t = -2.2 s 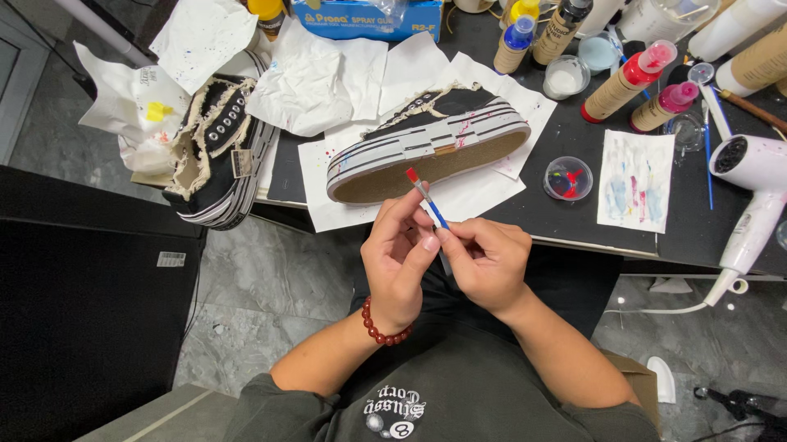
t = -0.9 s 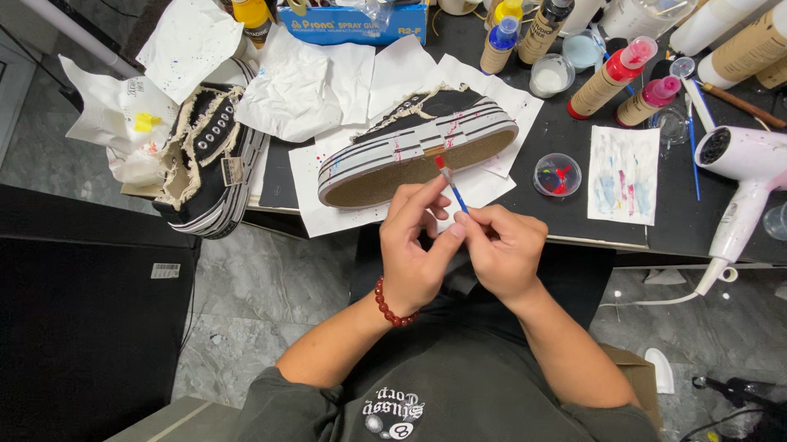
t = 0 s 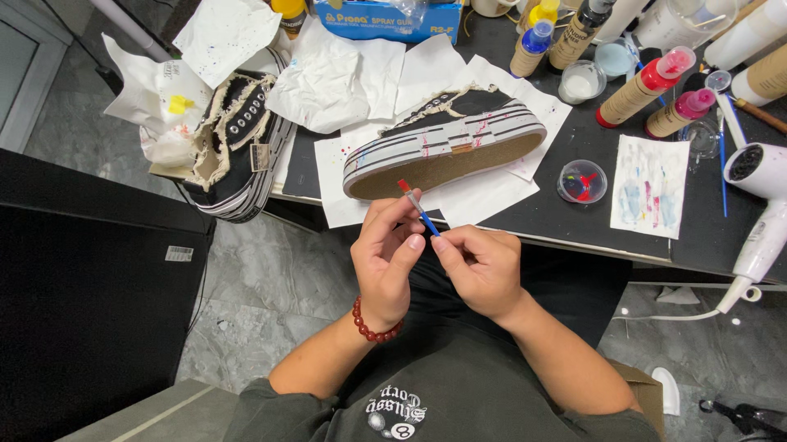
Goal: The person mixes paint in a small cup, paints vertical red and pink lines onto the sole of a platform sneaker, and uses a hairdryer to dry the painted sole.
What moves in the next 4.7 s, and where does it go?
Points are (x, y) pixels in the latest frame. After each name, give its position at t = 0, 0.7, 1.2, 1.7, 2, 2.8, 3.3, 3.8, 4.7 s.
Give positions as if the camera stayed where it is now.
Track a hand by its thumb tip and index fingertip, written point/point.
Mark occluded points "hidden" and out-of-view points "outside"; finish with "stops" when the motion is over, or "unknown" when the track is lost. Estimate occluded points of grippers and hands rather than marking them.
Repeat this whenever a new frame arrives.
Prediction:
blue paintbrush with red tip: (428, 222) (418, 219) (423, 222) (421, 213) (406, 228) (410, 222) (422, 219) (415, 212) (453, 209)
left hand: (419, 236)/(414, 198) (405, 234)/(402, 199) (401, 229)/(401, 191) (394, 254)/(399, 239) (394, 236)/(395, 207) (383, 239)/(385, 212) (404, 220)/(403, 190) (373, 265)/(374, 252) (441, 285)/(445, 268)
right hand: (439, 240)/(439, 243) (428, 234)/(431, 239) (428, 235)/(434, 240) (429, 230)/(434, 238) (415, 242)/(421, 247) (417, 240)/(422, 243) (425, 231)/(429, 231) (420, 231)/(424, 232) (454, 221)/(459, 224)

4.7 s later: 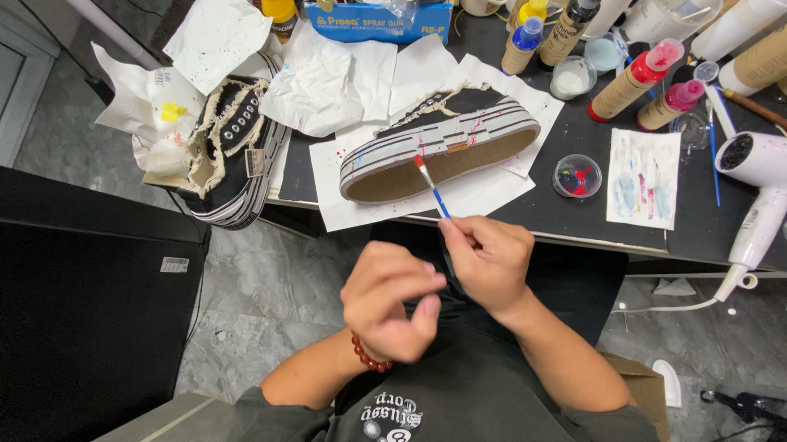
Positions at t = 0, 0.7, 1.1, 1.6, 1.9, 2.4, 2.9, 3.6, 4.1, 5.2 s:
black platform sneaker with paint-splattered toe: (440, 144) (440, 144) (440, 144) (440, 144) (440, 144) (440, 144) (430, 147) (425, 118) (422, 117) (434, 112)
blue paintbrush with red tip: (443, 206) (514, 189) (518, 196) (515, 190) (506, 180) (526, 210) (537, 234) (534, 237) stops
left hand: (432, 283)/(435, 265) (518, 206)/(513, 164) (528, 220)/(517, 167) (532, 209)/(518, 156) (536, 260)/(540, 233) (488, 243)/(480, 238) (436, 91)/(424, 113) (435, 81)/(420, 96) (430, 80)/(411, 91) (443, 85)/(421, 84)
right hand: (444, 219)/(449, 222) (513, 203)/(517, 214) (515, 208)/(521, 213) (507, 198)/(519, 211) (504, 198)/(508, 203) (524, 221)/(525, 227) (534, 248)/(533, 255) (532, 253)/(532, 256) stops

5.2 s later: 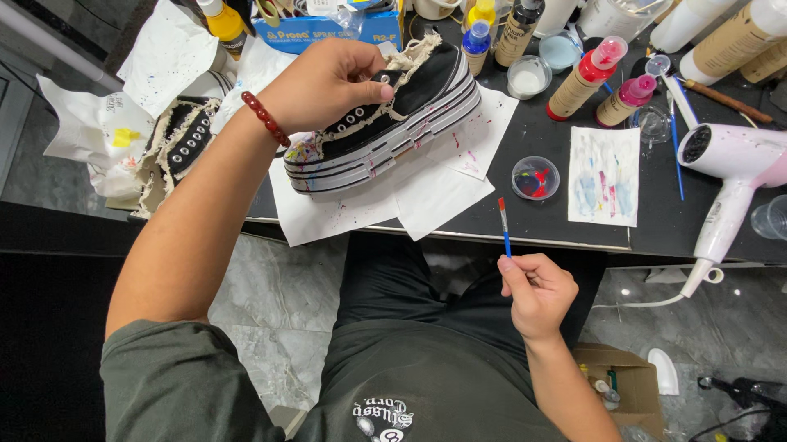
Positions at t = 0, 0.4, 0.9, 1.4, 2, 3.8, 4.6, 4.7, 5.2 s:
black platform sneaker with paint-splattered toe: (386, 123) (391, 126) (395, 141) (406, 129) (406, 129) (342, 74) (365, 124) (359, 127) (369, 139)
blue paintbrush with red tip: (508, 246) (509, 250) (519, 262) (539, 273) (576, 261) (552, 269) (565, 269) (573, 269) (576, 263)
left hand: (392, 95)/(371, 96) (396, 108)/(394, 93) (404, 135)/(401, 117) (420, 184)/(411, 178) (458, 248)/(450, 246) (301, 17)/(280, 18) (300, 126)/(307, 115) (282, 145)/(297, 135) (321, 190)/(332, 175)
right hand: (504, 260)/(505, 263) (505, 264)/(506, 267) (511, 264)/(515, 270) (529, 274)/(537, 277) (566, 268)/(571, 272) (547, 281)/(548, 283) (558, 280)/(562, 282) (565, 281)/(568, 284) (568, 273)/(572, 275)

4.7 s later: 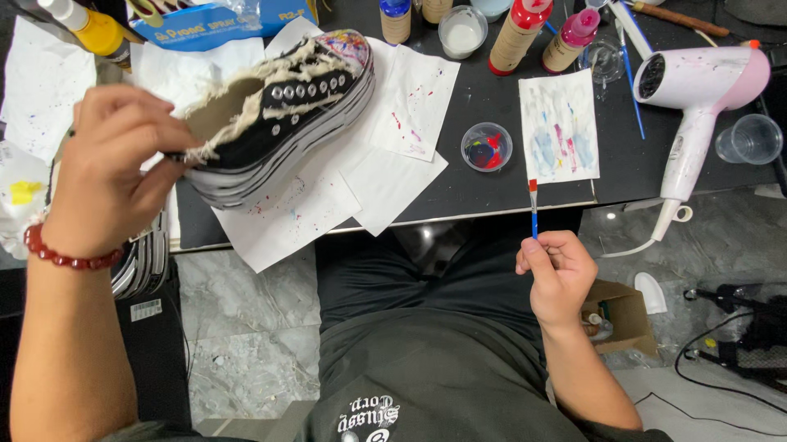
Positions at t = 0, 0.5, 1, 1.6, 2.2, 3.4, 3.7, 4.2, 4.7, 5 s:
black platform sneaker with paint-splattered toe: (273, 120) (287, 131) stops
blue paintbrush with red tip: (535, 228) (536, 223) (502, 229) (411, 221) (465, 139) (429, 189) stops
small clear paint-mixing cup: (486, 147) (486, 147) (486, 147) (486, 147) (481, 149) (477, 174) (478, 174) (479, 180) (474, 184) (476, 187)
magenta paint bottle: (569, 42) (569, 42) (569, 42) (558, 54) (545, 119) (494, 101) (494, 110) (492, 117) (481, 127) (481, 130)
left hand: (180, 165)/(190, 151) (239, 207)/(243, 190) (507, 238)/(514, 224) (411, 209)/(422, 221) (492, 182)/(466, 145) (481, 227)/(436, 191) (483, 225)/(436, 191) (484, 229)/(437, 196) (484, 230)/(432, 198) (482, 233)/(430, 201)
right hand: (529, 242)/(532, 245) (529, 235)/(533, 236) (500, 248)/(502, 248) (550, 80)/(574, 52) (545, 143)/(564, 108) (521, 153)/(515, 140) (523, 161)/(517, 151) (523, 166)/(509, 152) (520, 167)/(500, 158) (524, 169)/(502, 160)

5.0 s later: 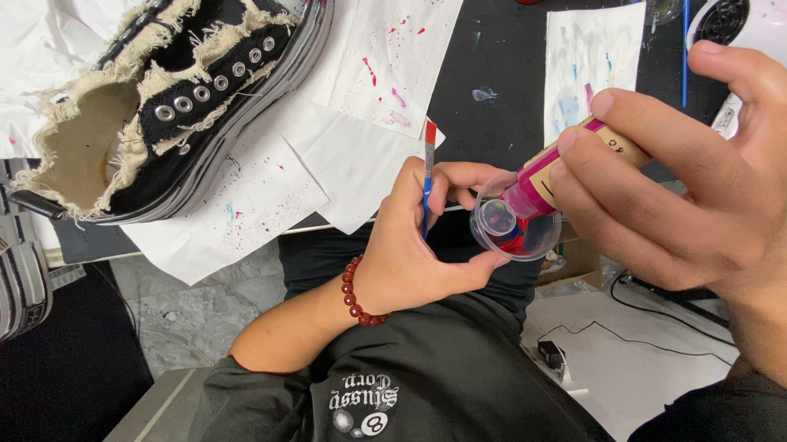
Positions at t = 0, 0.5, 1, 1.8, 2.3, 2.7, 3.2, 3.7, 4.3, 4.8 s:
blue paintbrush with red tip: (427, 188) (426, 191) (429, 192) (419, 193) (435, 160) (460, 150) (479, 244) (614, 268) (581, 209) (573, 201)
small clear paint-mixing cup: (516, 219) (517, 223) (520, 224) (511, 210) (507, 170) (504, 152) (519, 160) (519, 160) (508, 163) (507, 160)
magenta paint bottle: (571, 168) (571, 176) (573, 177) (605, 151) outside outside outside stops
left hand: (504, 259)/(434, 213) (506, 261)/(438, 213) (506, 265)/(439, 216) (496, 245)/(431, 203) (499, 199)/(446, 177) (492, 181)/(475, 145) (482, 230)/(498, 256) (511, 269)/(501, 233) (501, 194)/(485, 113) (500, 193)/(477, 102)
right hand: (579, 177)/(553, 166) (579, 183)/(553, 175) (586, 185)/(560, 173) (561, 142)/(611, 96) outside outside (501, 280)/(529, 300) (605, 268)/(639, 267) (568, 191)/(580, 189) (560, 180)/(575, 179)

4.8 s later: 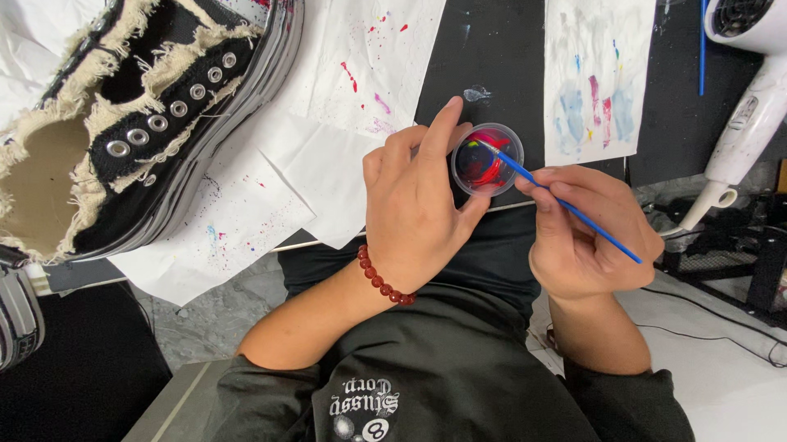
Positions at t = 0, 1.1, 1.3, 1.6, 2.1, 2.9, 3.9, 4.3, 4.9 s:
black platform sneaker with paint-splattered toe: (145, 125) (145, 125) (145, 125) (145, 125) (135, 110) outside (204, 98) (202, 90) (229, 113)
blue paintbrush with red tip: (557, 200) (572, 193) (595, 188) (605, 191) (644, 207) (673, 241) (634, 235) (587, 271) (485, 302)
small clear paint-mixing cup: (487, 160) (488, 159) (481, 159) (499, 149) stops
left hand: (485, 191)/(451, 101) (483, 189)/(443, 91) (481, 188)/(437, 91) (474, 203)/(434, 124) (159, 158)/(89, 158) outside (108, 76)/(141, 65) (96, 62)/(127, 38) (112, 81)/(145, 46)
right hand: (543, 179)/(559, 177) (553, 172)/(568, 166) (578, 173)/(594, 167) (589, 176)/(604, 174) (647, 202)/(660, 198) (689, 243)/(690, 236) (655, 242)/(655, 237) (601, 286)/(621, 271) (493, 320)/(525, 317)

